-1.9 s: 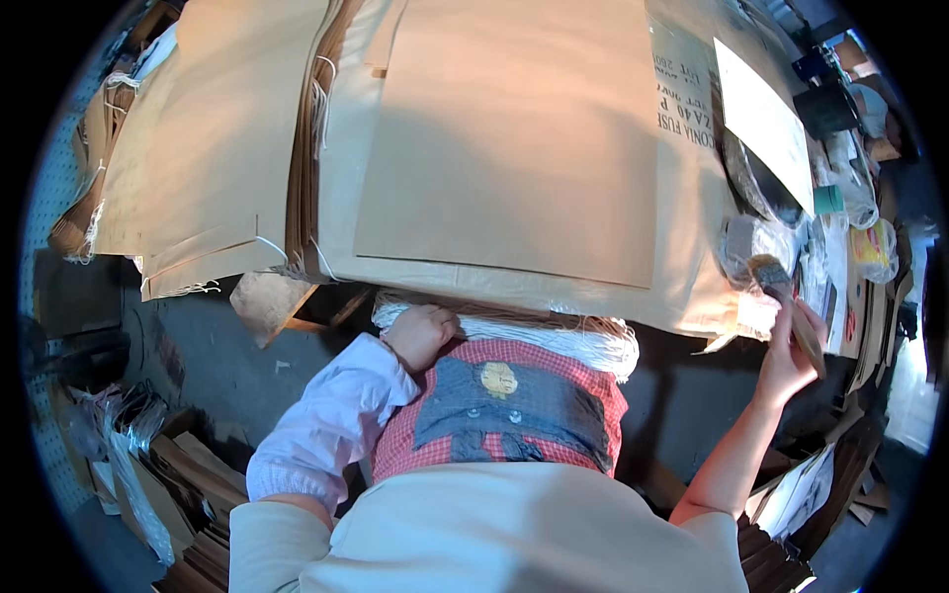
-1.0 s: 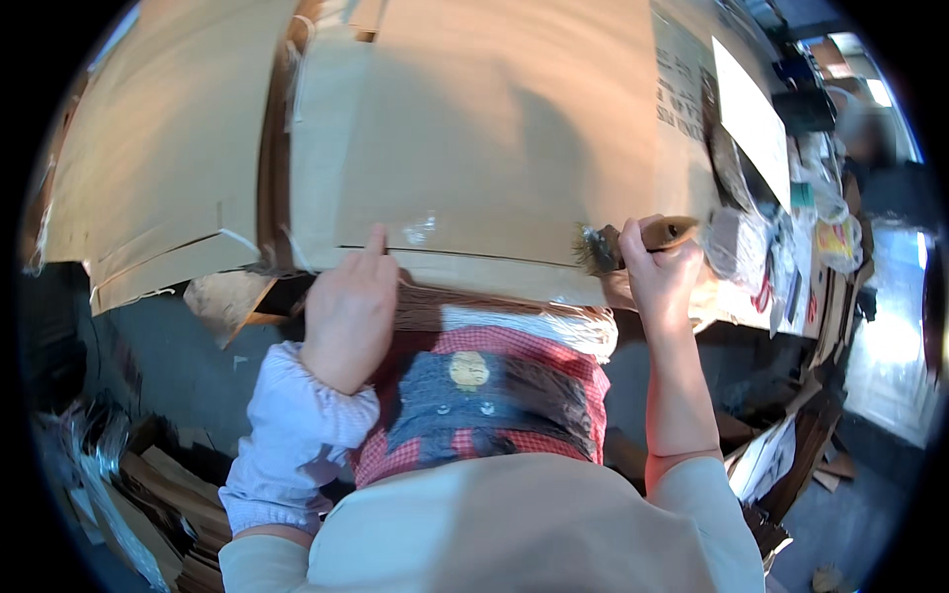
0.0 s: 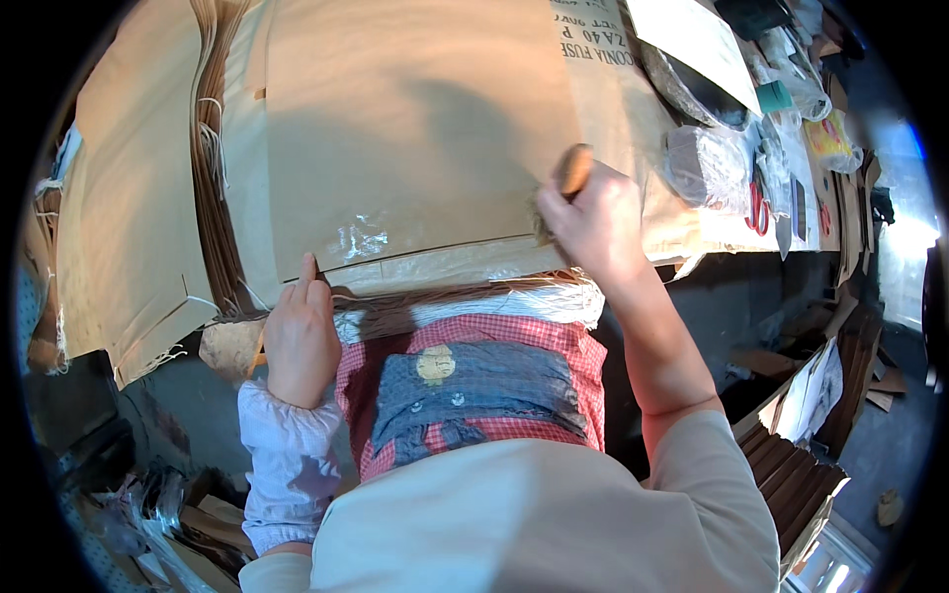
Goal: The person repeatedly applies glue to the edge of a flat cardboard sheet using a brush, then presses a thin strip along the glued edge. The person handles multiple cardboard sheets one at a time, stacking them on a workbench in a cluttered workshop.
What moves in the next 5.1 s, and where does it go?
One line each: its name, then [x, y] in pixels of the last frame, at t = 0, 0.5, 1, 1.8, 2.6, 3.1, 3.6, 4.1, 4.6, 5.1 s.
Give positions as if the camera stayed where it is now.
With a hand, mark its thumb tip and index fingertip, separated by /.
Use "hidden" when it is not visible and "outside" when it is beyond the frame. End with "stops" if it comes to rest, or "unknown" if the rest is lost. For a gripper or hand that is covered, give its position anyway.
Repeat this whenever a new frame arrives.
wooden-handled glue brush: [565, 185] [716, 166] [718, 176] stops
flat brown paper bag sheet: [415, 104] [415, 104] [415, 104] [407, 105] [403, 96] [399, 32] stops
white string: hidden [405, 349] [447, 199] [433, 223] [572, 196] hidden hidden hidden hidden hidden
left hand: [318, 306]/[318, 299] [314, 383]/[308, 384] [288, 237]/[288, 230] [335, 280]/[338, 245] [425, 280]/[389, 203] [324, 255]/[281, 219] [329, 253]/[284, 218] [338, 265]/[291, 225] stops
right hand: [550, 181]/[558, 182] [664, 227]/[659, 202] [597, 200]/[593, 196] [555, 216]/[548, 206] [422, 266]/[428, 192] [572, 198]/[588, 167] [567, 188]/[579, 172] [573, 198]/[590, 180] stops

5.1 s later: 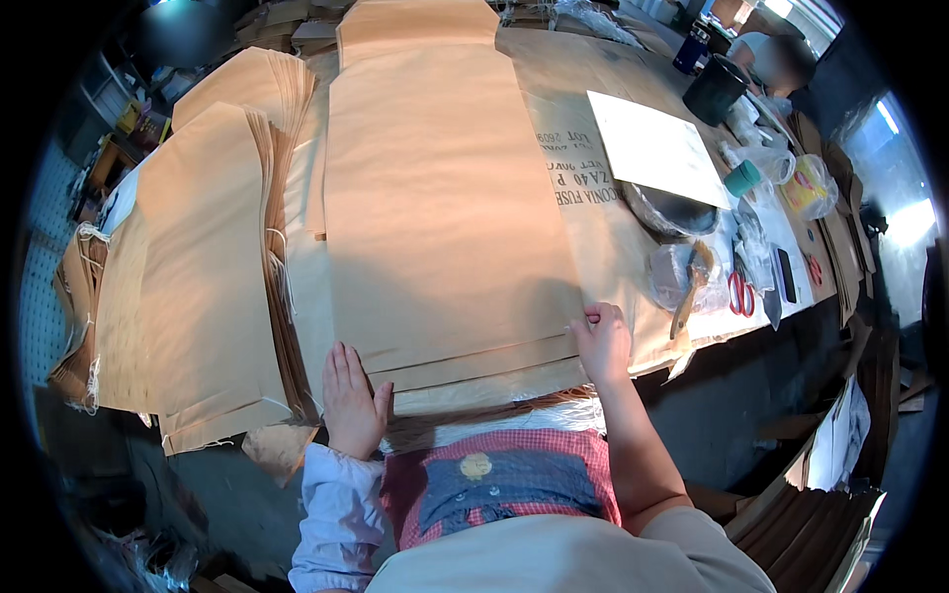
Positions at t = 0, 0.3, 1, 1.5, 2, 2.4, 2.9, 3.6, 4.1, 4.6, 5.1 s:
wooden-handled glue brush: [691, 288] [691, 288] [691, 288] [691, 288] [736, 216] [719, 204] [691, 257] [420, 367] [565, 314] [692, 303] [692, 303]
flat brown paper bag sheet: [442, 193] [426, 196] [186, 277] [203, 279] stops
white string: hidden hidden [309, 380] [290, 405] stops
white string: hidden hidden hidden hidden hidden hidden [457, 444] [440, 419] [448, 421] [465, 442] [474, 364]
left hand: [386, 386]/[346, 349] [359, 383]/[311, 356] [150, 431]/[155, 432] [174, 422]/[168, 415] [409, 395]/[397, 369] [425, 446]/[427, 434] [412, 459]/[416, 453] [381, 422]/[378, 410] [373, 419]/[371, 412] [377, 452]/[380, 457] [327, 383]/[325, 377]
right hand: [575, 325]/[590, 311] [601, 319]/[605, 305] [294, 357]/[287, 345] [687, 318]/[671, 284] [727, 214]/[731, 225] [717, 192]/[721, 207] [696, 250]/[691, 253] [410, 376]/[408, 363] [556, 312]/[574, 316] [687, 334]/[675, 307] [611, 342]/[603, 336]

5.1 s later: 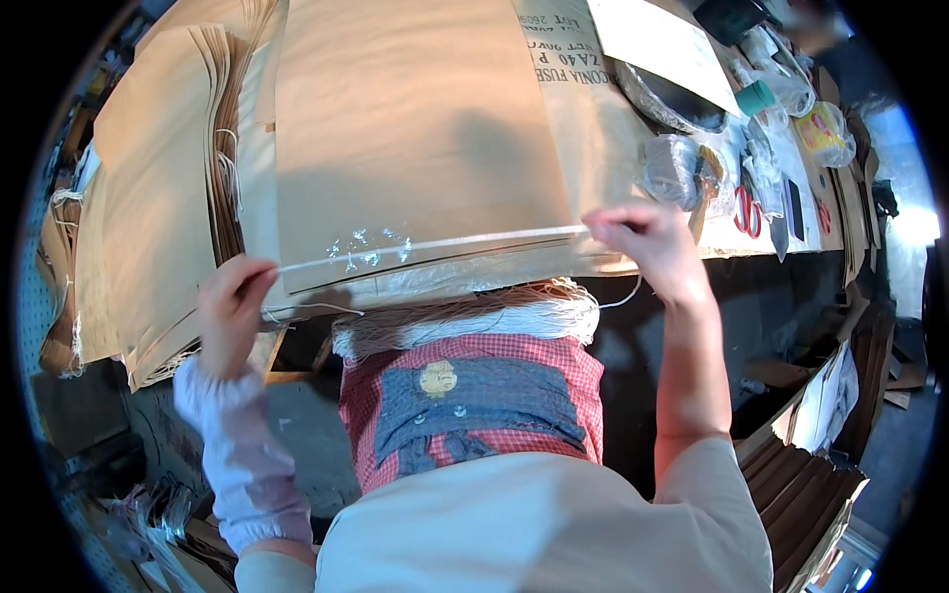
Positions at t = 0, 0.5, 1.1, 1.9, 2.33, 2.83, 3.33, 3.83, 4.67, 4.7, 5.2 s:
wooden-handled glue brush: [706, 193] [706, 193] [706, 193] [706, 193] [706, 193] [706, 193] [706, 193] [706, 193] [636, 233] [602, 237] [411, 215]
flat brown paper bag sheet: [415, 119] [415, 119] [401, 134] [410, 112] [410, 112] [387, 67] [186, 188] [166, 198] stops
white string: [430, 243] [439, 232] [427, 236] hidden hidden hidden [380, 280] [245, 316] stops
left hand: [270, 276]/[268, 270] [306, 260]/[301, 248] [335, 286]/[340, 255] [350, 280]/[298, 234] [326, 269]/[295, 237] [319, 264]/[289, 243] [177, 360]/[188, 361] [127, 347]/[126, 358] [392, 349]/[395, 338] [387, 352]/[390, 338] [348, 323]/[341, 308]
right hand: [600, 230]/[590, 223] [563, 216]/[567, 212] [541, 224]/[541, 222] [549, 219]/[585, 178] [560, 216]/[573, 185] [578, 212]/[586, 181] [423, 223]/[413, 211] [258, 334]/[258, 305] [641, 215]/[645, 211] [610, 220]/[612, 218] [389, 210]/[412, 225]

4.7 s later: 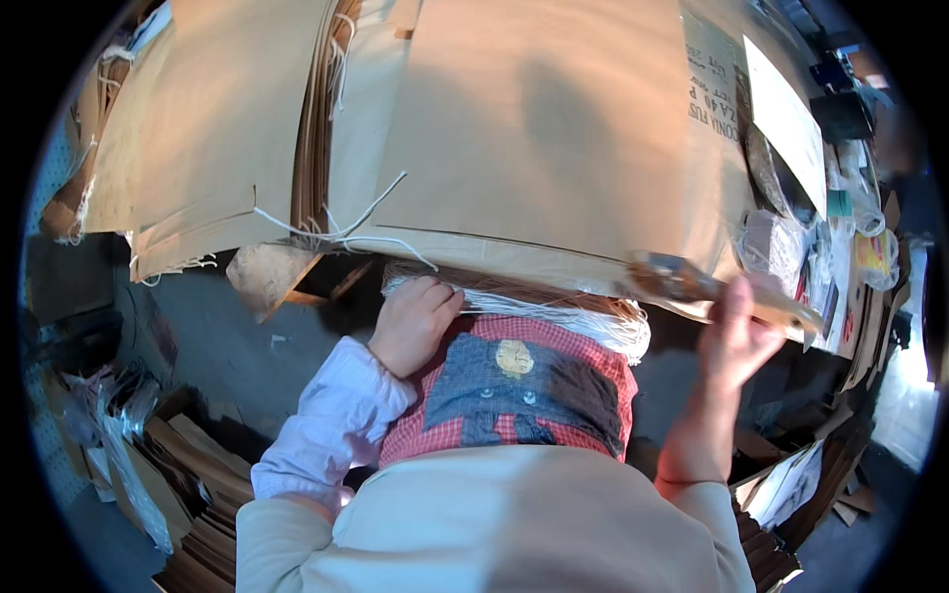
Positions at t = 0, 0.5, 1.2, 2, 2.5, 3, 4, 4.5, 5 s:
wooden-handled glue brush: [722, 292] [550, 192] [530, 223] [807, 269] [783, 281] stops
flat brown paper bag sheet: [538, 116] [538, 116] [538, 116] [538, 116] [538, 116] [538, 116] [541, 102] [553, 105] [564, 66]
white string: hidden [490, 285] [463, 272] [503, 293] [507, 341] [565, 221] [391, 211] [287, 216] [287, 216]
left hand: [450, 315]/[457, 302] [426, 275]/[420, 256] [405, 269]/[402, 265] [406, 270]/[399, 270] [374, 324]/[380, 327] [403, 198]/[402, 193] [423, 196]/[416, 188] [455, 235]/[416, 166] [385, 203]/[362, 175]
right hand: [733, 280]/[732, 279] [530, 177]/[544, 201] [517, 208]/[520, 206] [806, 271]/[815, 255] [615, 366]/[607, 357] [661, 253]/[665, 252] [635, 231]/[641, 228] [593, 249]/[637, 207] [704, 259]/[709, 231]

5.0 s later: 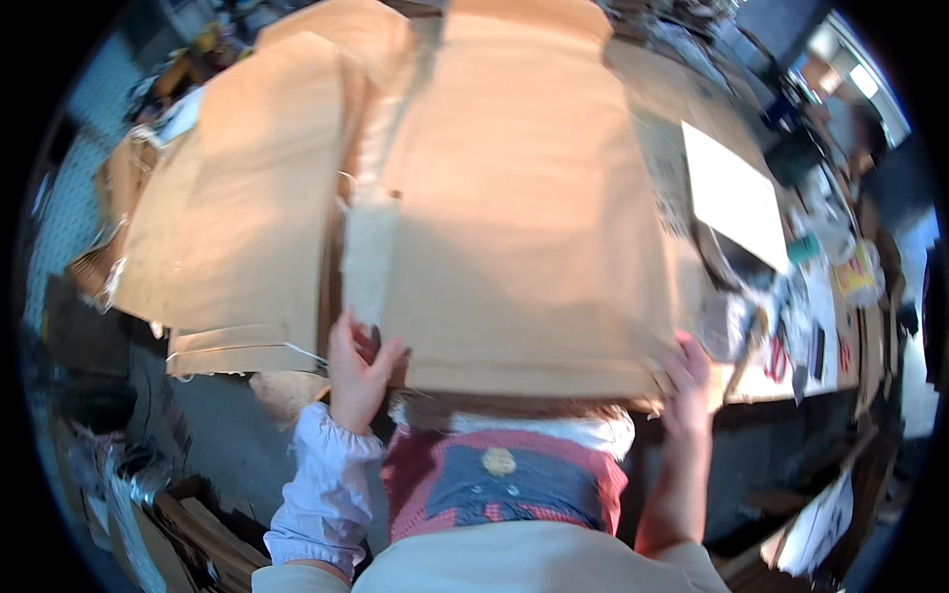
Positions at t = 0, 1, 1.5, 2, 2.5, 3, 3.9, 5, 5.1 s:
wooden-handled glue brush: [749, 350] [749, 350] [749, 350] [777, 269] [801, 261] [485, 359] [614, 340] [745, 358] [745, 358]
flat brown paper bag sheet: [522, 215] [251, 208] stops
white string: hidden hidden hidden hidden hidden hidden [477, 391] [569, 371] [561, 366]
left hand: [390, 342]/[371, 318] [167, 325]/[162, 329] [406, 352]/[367, 297] [398, 442]/[393, 431] [442, 437]/[450, 424] [403, 406]/[408, 394] [403, 392]/[407, 379] [406, 335]/[406, 328] [406, 336]/[405, 328]
right hand: [663, 356]/[667, 330] [395, 418]/[378, 390] [747, 367]/[751, 348] [776, 258]/[777, 273] [801, 247]/[797, 263] [480, 366]/[476, 348] [610, 331]/[625, 341] [626, 351]/[627, 351] [617, 352]/[622, 349]

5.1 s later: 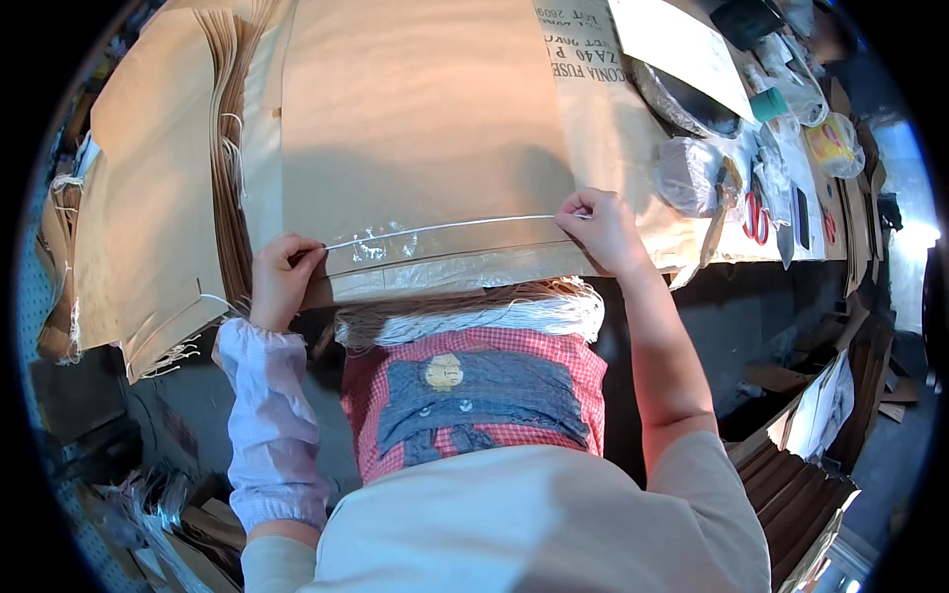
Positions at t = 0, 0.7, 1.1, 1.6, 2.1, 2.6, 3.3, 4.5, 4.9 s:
wooden-handled glue brush: [721, 208] [721, 208] [721, 208] [721, 208] [721, 208] [721, 208] [721, 208] [772, 189] [740, 115]
flat brown paper bag sheet: [423, 119] [423, 119] [408, 121] [411, 71] [411, 71] [411, 71] [282, 117] [151, 166] [151, 166]
white string: [442, 225] [406, 212] [468, 204] [557, 199] [557, 199] [557, 199] hidden hidden hidden
left hand: [318, 253]/[316, 245] [332, 281]/[341, 250] [321, 246]/[313, 244] [367, 278]/[302, 224] [343, 267]/[296, 227] [353, 264]/[299, 231] [213, 341]/[222, 343] [407, 341]/[409, 325] [398, 343]/[400, 332]
right hand: [560, 217]/[566, 213] [567, 219]/[569, 200] [532, 210]/[538, 199] [517, 234]/[561, 179] [566, 212]/[575, 183] [582, 210]/[581, 188] [497, 209]/[486, 196] [763, 187]/[767, 185] [730, 104]/[735, 121]

